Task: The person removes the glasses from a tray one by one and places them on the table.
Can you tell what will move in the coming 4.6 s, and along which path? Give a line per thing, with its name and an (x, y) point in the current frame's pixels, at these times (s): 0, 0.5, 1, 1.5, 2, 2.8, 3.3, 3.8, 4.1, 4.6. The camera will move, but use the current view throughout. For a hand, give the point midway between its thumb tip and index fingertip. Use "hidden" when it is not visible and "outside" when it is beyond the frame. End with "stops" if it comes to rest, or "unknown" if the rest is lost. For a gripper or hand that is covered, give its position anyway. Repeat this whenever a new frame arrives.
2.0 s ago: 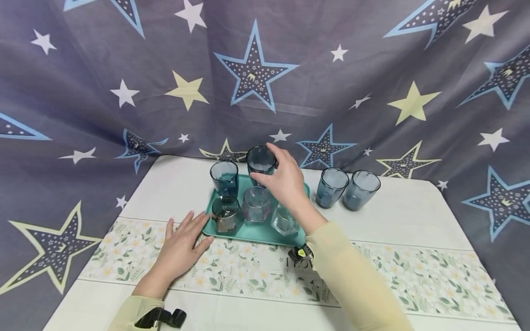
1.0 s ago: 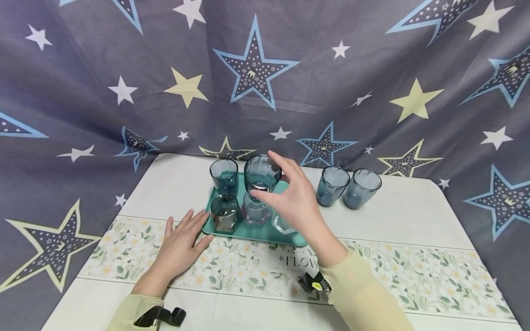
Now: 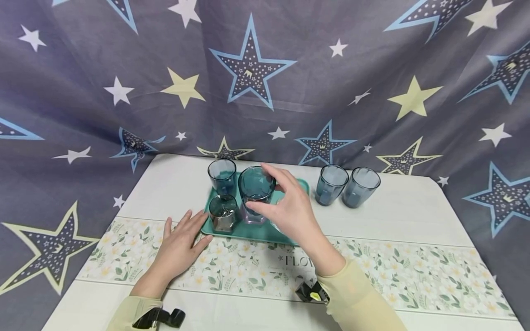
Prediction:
tall blue glass tumbler: (256, 187) (254, 187) (270, 186) (314, 189) (358, 194) (391, 201) (397, 202) (393, 205) (388, 207) (384, 208)
right hand: (249, 183) (247, 183) (263, 181) (308, 182) (354, 184) (387, 189) (393, 191) (390, 193) (385, 195) (379, 196)

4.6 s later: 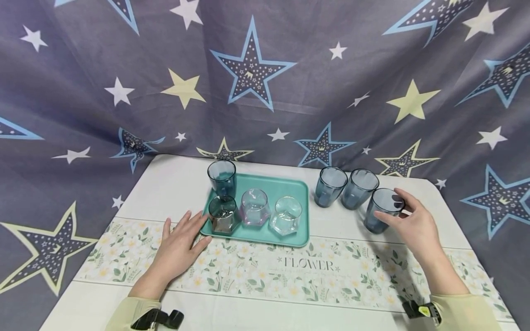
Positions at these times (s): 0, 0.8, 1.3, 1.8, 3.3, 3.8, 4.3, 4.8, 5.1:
tall blue glass tumbler: (383, 210) (389, 203) (391, 197) (387, 193) stops
right hand: (378, 198) (386, 191) (388, 185) (385, 182) (358, 165) (342, 166) (338, 169) (335, 181) (334, 179)

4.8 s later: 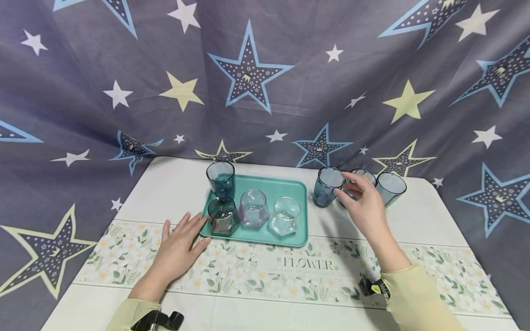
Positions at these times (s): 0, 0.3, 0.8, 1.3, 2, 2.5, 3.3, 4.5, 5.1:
tall blue glass tumbler: (221, 180) (221, 180) (221, 180) (221, 180) (221, 180) (221, 180) (221, 180) (233, 171) (258, 177)
right hand: (333, 181) (331, 179) (307, 175) (260, 173) (221, 166) (214, 167) (214, 169) (226, 160) (249, 169)

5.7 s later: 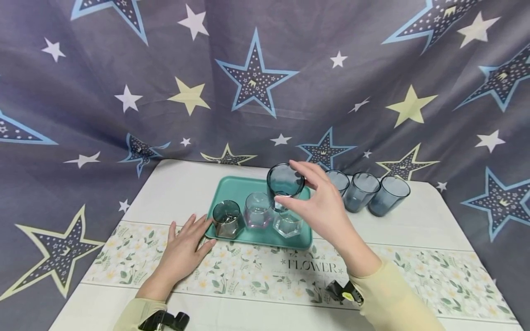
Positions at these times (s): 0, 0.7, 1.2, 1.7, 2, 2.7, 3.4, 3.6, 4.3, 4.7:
tall blue glass tumbler: (284, 187) (294, 191) (292, 191) (294, 194) (293, 193) (312, 191) (350, 196) (354, 197) (361, 200) (360, 203)
right hand: (276, 179) (284, 184) (281, 186) (284, 188) (285, 185) (305, 184) (343, 188) (348, 190) (354, 193) (354, 194)

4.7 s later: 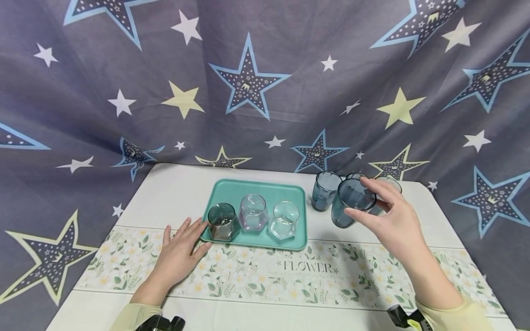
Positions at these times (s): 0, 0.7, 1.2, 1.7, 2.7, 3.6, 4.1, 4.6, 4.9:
tall blue glass tumbler: (353, 202) (341, 214) (345, 210) (352, 208) (404, 210) (431, 211) (429, 211) (424, 213) (414, 209)
right hand: (346, 194) (334, 205) (339, 201) (347, 198) (402, 198) (432, 198) (431, 199) (424, 198) (413, 195)

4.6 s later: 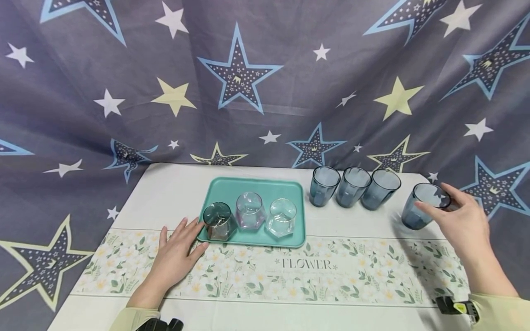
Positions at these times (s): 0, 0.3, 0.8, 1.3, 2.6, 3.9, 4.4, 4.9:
tall blue glass tumbler: (424, 206) (413, 203) (418, 202) (430, 203) (412, 194) stops
right hand: (424, 191) (413, 188) (417, 189) (431, 188) (412, 180) (384, 171) (335, 177) (301, 189)

